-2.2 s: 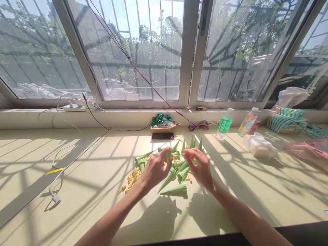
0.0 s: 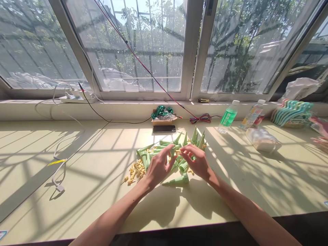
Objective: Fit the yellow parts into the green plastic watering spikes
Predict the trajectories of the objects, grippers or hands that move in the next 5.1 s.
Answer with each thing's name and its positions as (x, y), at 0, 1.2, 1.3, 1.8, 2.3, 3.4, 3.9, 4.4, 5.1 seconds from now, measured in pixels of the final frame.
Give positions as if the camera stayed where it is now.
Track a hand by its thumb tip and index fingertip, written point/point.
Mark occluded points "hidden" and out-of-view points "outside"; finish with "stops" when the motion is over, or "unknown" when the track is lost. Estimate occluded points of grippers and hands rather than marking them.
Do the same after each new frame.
right hand: (182, 153)/(180, 153) (181, 154)/(180, 154) (181, 154)/(180, 154) (181, 154)/(180, 154) (181, 154)/(180, 154) (184, 152)/(186, 162) (181, 155)/(181, 156) (181, 154)/(180, 155) (183, 153)/(184, 161)

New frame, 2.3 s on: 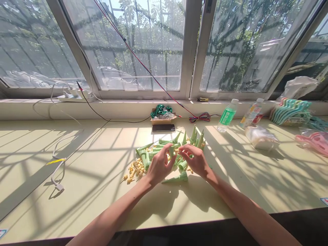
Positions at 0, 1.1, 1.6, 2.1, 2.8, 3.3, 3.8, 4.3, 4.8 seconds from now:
right hand: (180, 152)/(179, 153) (182, 151)/(185, 160) (180, 154)/(179, 154) (179, 153)/(179, 153) (182, 151)/(183, 160) (179, 154)/(179, 153) (179, 154)/(178, 151) (180, 153)/(179, 154) (180, 153)/(178, 150)

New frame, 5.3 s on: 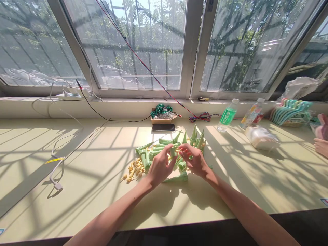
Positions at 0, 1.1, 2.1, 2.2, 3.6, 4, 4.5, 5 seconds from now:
right hand: (180, 153)/(178, 151) (179, 153)/(179, 153) (179, 154)/(179, 153) (179, 154)/(179, 154) (180, 153)/(182, 157) stops

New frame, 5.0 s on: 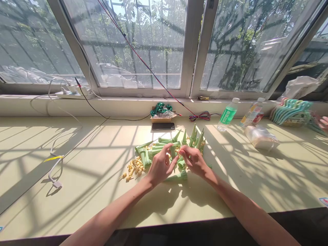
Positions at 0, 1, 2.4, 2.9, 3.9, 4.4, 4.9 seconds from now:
green plastic watering spike: (173, 152) (172, 152) (175, 154) (172, 153) (177, 156) (169, 151) (137, 134)
small yellow valve part: (178, 152) (178, 151) (181, 149) (178, 151) (174, 150) (172, 150) hidden
left hand: (176, 158)/(174, 147) (176, 157)/(174, 147) (172, 156)/(175, 146) (174, 154)/(174, 155) (177, 158)/(176, 159) (171, 150)/(167, 155) (142, 134)/(139, 138)
right hand: (180, 152)/(182, 157) (181, 150)/(182, 158) (183, 147)/(188, 159) (180, 149)/(190, 158) (175, 157)/(178, 156) (183, 149)/(181, 152) (181, 151)/(179, 158)

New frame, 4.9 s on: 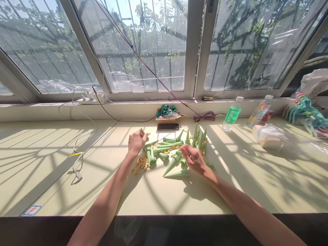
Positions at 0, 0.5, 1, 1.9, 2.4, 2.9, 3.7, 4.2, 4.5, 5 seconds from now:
green plastic watering spike: (143, 133) (148, 138) (150, 141) stops
green plastic watering spike: (151, 143) hidden hidden hidden (160, 141) (172, 147) (170, 145) stops
left hand: (148, 134)/(145, 137) (154, 138)/(149, 143) (156, 139)/(149, 140) (156, 142)/(148, 137) (163, 139)/(158, 136) (174, 147)/(173, 144) (174, 145)/(173, 146) stops
right hand: (183, 149)/(182, 156) (181, 150)/(182, 158) (182, 149)/(181, 157) (182, 149)/(182, 158) (182, 149)/(183, 158) (179, 152)/(179, 154) (180, 155)/(176, 149) (177, 157)/(176, 149) (180, 154)/(176, 149) (179, 154)/(176, 149)

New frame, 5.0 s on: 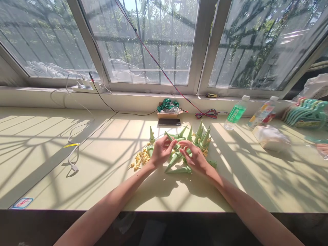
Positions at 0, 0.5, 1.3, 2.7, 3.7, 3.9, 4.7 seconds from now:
green plastic watering spike: (172, 140) (166, 137) stops
left hand: (178, 142)/(175, 143) (172, 138)/(170, 139) (172, 140)/(171, 141) (174, 140)/(171, 143) stops
right hand: (181, 150)/(178, 145) (180, 152)/(178, 146) (175, 154)/(174, 156) (174, 155)/(174, 158) (174, 157)/(172, 156) (174, 157)/(172, 154) (177, 152)/(174, 154)

